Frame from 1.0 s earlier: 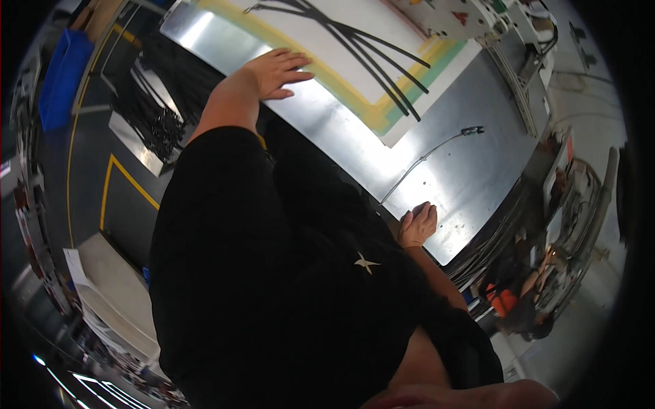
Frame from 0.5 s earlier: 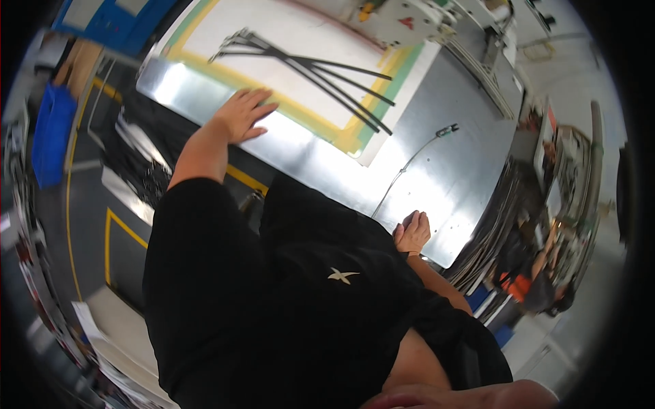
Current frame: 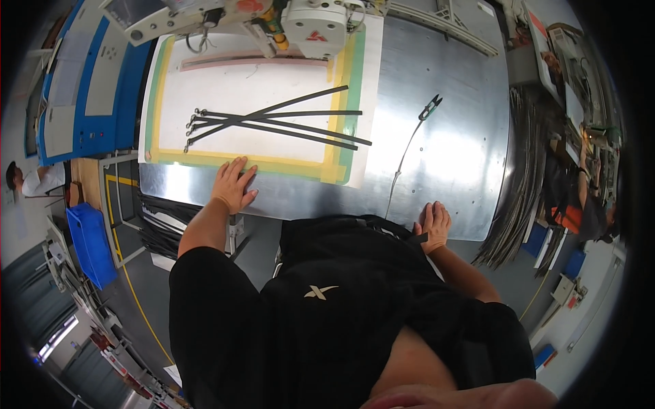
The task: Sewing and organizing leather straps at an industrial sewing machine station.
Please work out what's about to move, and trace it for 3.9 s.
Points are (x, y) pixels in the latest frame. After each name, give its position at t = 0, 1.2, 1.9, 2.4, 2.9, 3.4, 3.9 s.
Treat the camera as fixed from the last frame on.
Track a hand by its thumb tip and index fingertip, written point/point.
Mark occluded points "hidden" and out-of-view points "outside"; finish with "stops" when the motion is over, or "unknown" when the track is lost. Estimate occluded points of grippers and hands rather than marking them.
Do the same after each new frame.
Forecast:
black leather strap with metal clasp: hidden hidden hidden hidden (240, 251) (183, 228) (173, 214)
left hand: (253, 193)/(254, 167) (252, 234)/(252, 222) (284, 263)/(284, 256) (268, 261)/(280, 257) (232, 264)/(241, 275) (170, 233)/(173, 246) (165, 210)/(172, 217)
right hand: (416, 225)/(430, 204) (366, 226)/(367, 222) (334, 197)/(337, 195) (340, 201)/(339, 198) (383, 206)/(378, 206) (379, 246)/(377, 244) (275, 246)/(278, 240)

